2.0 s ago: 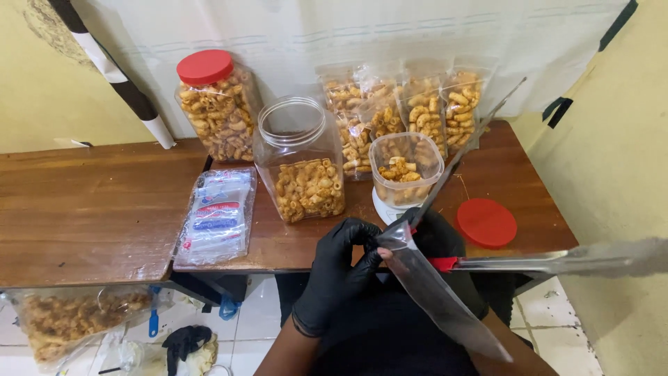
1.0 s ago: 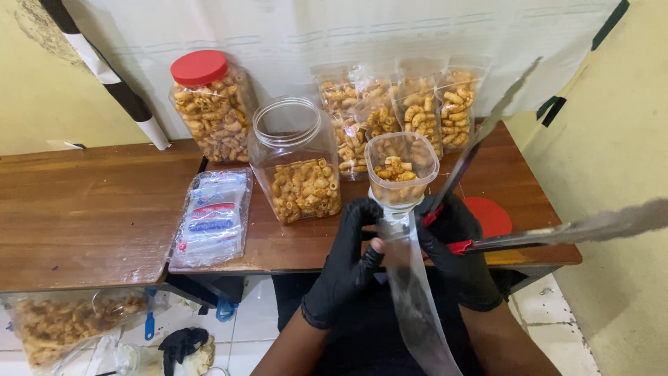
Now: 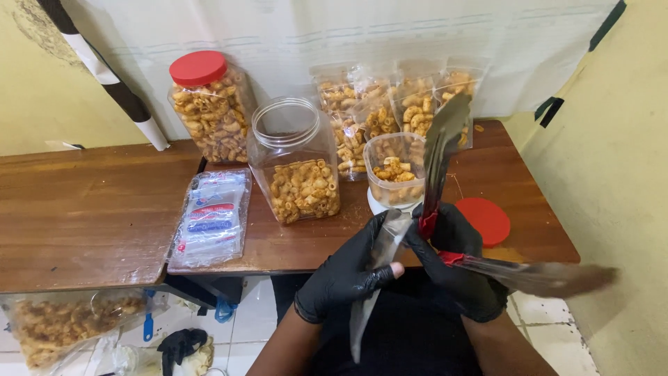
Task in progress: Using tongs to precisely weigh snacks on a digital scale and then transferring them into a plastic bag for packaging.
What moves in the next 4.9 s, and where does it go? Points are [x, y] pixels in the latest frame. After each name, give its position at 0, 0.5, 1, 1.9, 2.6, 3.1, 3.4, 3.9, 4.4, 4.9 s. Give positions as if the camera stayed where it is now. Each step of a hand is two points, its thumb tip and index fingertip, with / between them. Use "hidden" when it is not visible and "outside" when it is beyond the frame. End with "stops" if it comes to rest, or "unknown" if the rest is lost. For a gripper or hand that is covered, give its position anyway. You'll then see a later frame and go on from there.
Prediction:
metal tongs with red handle: [459, 228] [477, 174] [453, 224] [401, 255] [387, 269] [381, 259] [353, 229] [345, 238] [340, 241] [340, 243]
clear plastic zip bag: [374, 277] [344, 257] [337, 256] [344, 282] [340, 299] [325, 268] [312, 201] [312, 217] stops
left hand: [408, 262]/[399, 202] [343, 224]/[361, 222] [349, 274]/[346, 212] [362, 286]/[369, 250] [366, 297]/[385, 263] [277, 254]/[341, 239] [298, 243]/[327, 209] [303, 239]/[327, 211] [303, 240]/[323, 211] [302, 243]/[320, 214]
right hand: [414, 223]/[418, 214] [495, 215]/[462, 193] [490, 232]/[474, 215] [434, 249]/[412, 230] [418, 264]/[404, 246] [414, 273]/[405, 240] [389, 254]/[381, 244] [368, 265]/[363, 278] [365, 277]/[356, 284] [367, 280]/[367, 289]

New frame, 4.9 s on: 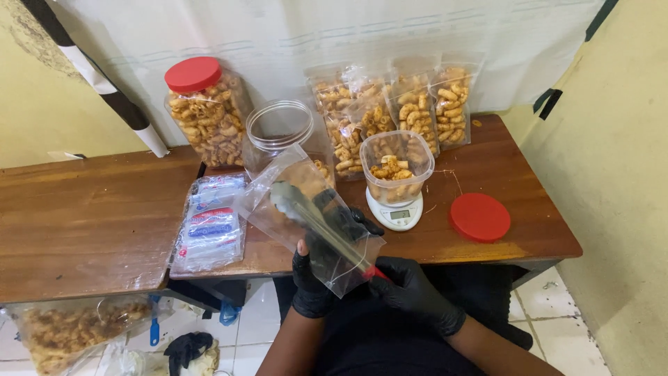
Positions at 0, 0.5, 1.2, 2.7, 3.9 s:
metal tongs with red handle: [339, 242] [335, 247] [341, 241] [343, 237] [498, 195]
clear plastic zip bag: [310, 219] [310, 221] [318, 221] [320, 220] [284, 229]
left hand: [300, 243]/[318, 214] [302, 247]/[318, 209] [320, 252]/[339, 224] [328, 251]/[342, 222] [276, 260]/[291, 224]
right hand: [366, 278]/[368, 287] [368, 285]/[358, 271] [367, 278]/[359, 267] [375, 280]/[374, 282] [523, 244]/[524, 221]

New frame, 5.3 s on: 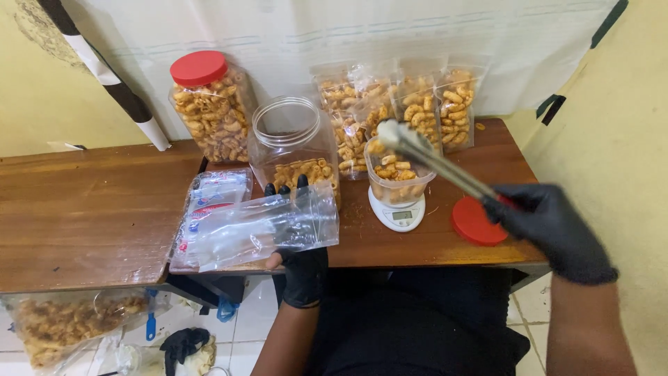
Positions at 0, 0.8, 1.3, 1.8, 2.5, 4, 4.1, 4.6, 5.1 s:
metal tongs with red handle: [454, 175] [396, 235] [423, 206] [489, 180] [448, 209] [447, 150] [445, 152] [490, 155] [488, 231]
clear plastic zip bag: [268, 229] [269, 226] [311, 234] [365, 240] [386, 259] [344, 261] [345, 261] [342, 257] [353, 252]
orange macaroni snack piece: hidden [305, 216] [258, 236] [331, 274] hidden hidden hidden hidden hidden
pale macaroni snack piece: hidden hidden hidden hidden hidden hidden hidden [375, 149] [354, 243]
left hand: [273, 246]/[303, 201] [253, 257]/[275, 190] [300, 269]/[341, 194] [402, 346]/[426, 293] [410, 299]/[353, 212] [340, 267]/[338, 231] [340, 270]/[338, 235] [352, 269]/[331, 229] [370, 271]/[328, 212]
right hand: [486, 205]/[479, 192] [427, 266]/[423, 240] [416, 254]/[398, 241] [419, 230]/[430, 216] [399, 261]/[408, 265] [475, 144]/[470, 157] [471, 145]/[466, 160] [492, 171]/[504, 148] [523, 250]/[513, 201]

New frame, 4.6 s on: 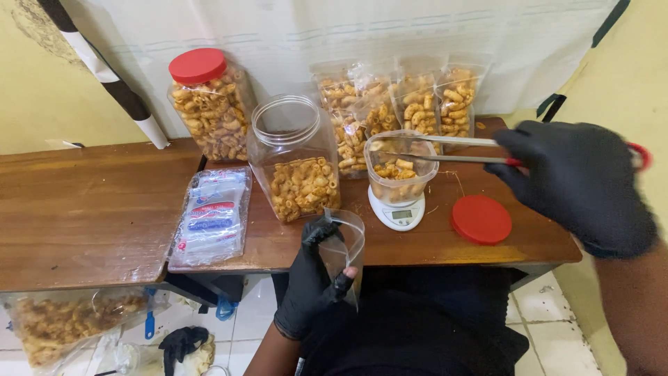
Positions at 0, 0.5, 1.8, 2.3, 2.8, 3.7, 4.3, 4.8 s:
metal tongs with red handle: [491, 151] [489, 228] [506, 152] [455, 143] [470, 139] [483, 141] [446, 137] [451, 141]
pale macaroni snack piece: [376, 146] [354, 239] hidden hidden hidden hidden hidden hidden
left hand: [352, 266]/[331, 225] [371, 268]/[328, 208] [369, 268]/[331, 213] [365, 268]/[327, 214] [368, 266]/[329, 211] [358, 256]/[322, 206] [354, 254]/[320, 207] [353, 254]/[319, 207]
right hand: [493, 168]/[505, 144] [524, 247]/[514, 198] [520, 177]/[534, 138] [454, 157]/[465, 142] [479, 149]/[491, 140] [497, 161]/[494, 129] [456, 150]/[446, 128] [460, 153]/[447, 131]

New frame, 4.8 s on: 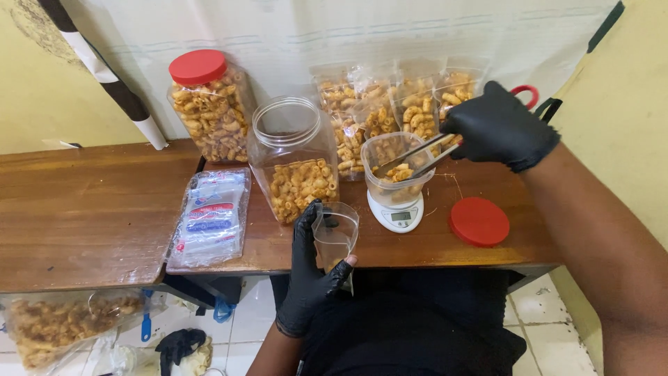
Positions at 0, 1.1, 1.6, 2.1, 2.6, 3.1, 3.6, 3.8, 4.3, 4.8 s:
metal tongs with red handle: [449, 143] [492, 143] [455, 150] [443, 154] [452, 153] [462, 182] [454, 217] [448, 220] [476, 192] [482, 190]
clear plastic zip bag: [336, 242] [345, 247] [342, 246] [341, 246] [340, 246] [341, 237] [343, 236] [345, 236] [343, 230] [342, 221]
left hand: [351, 254]/[319, 208] [363, 266]/[327, 209] [360, 265]/[327, 209] [358, 265]/[324, 210] [357, 265]/[323, 209] [359, 249]/[319, 203] [364, 243]/[321, 200] [366, 243]/[323, 199] [345, 234]/[317, 191] [360, 236]/[318, 189]
right hand: [458, 155]/[445, 134] [516, 166]/[510, 127] [454, 164]/[471, 157] [436, 170]/[461, 159] [450, 165]/[468, 158] [495, 202]/[487, 166] [486, 233]/[480, 200] [478, 238]/[467, 203] [492, 228]/[500, 181] [493, 232]/[504, 185]

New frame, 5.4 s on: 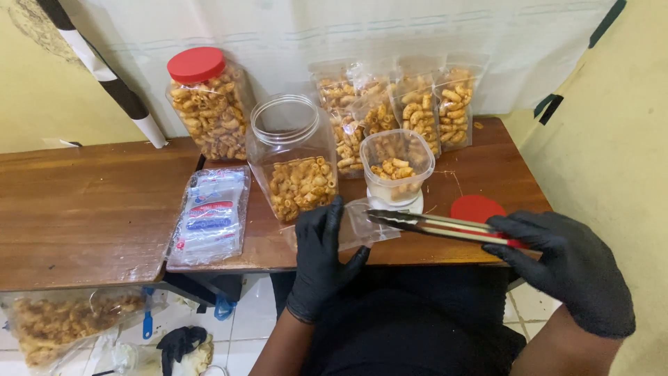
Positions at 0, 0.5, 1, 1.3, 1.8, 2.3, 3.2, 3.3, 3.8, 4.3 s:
metal tongs with red handle: [454, 229] [415, 247] [430, 249] [415, 254] [430, 252] [481, 263] [483, 181] [485, 180] [488, 145] [444, 144]
clear plastic zip bag: [350, 228] [355, 238] [357, 239] [368, 243] [367, 240] [357, 236] [352, 233] stops
left hand: [367, 242]/[338, 201] [396, 262]/[402, 221] [387, 255]/[406, 223] [402, 257]/[418, 228] [400, 257]/[414, 229] [393, 256]/[394, 222] [383, 249]/[378, 218] [382, 249]/[377, 218] [381, 251]/[376, 220] [376, 248]/[364, 221]
right hand: [500, 248]/[492, 220] [421, 260]/[419, 240] [457, 266]/[447, 243] [439, 266]/[422, 246] [454, 269]/[444, 246] [516, 287]/[501, 255] [495, 215]/[467, 225] [494, 213]/[478, 220] [513, 170]/[519, 138] [460, 144]/[475, 134]

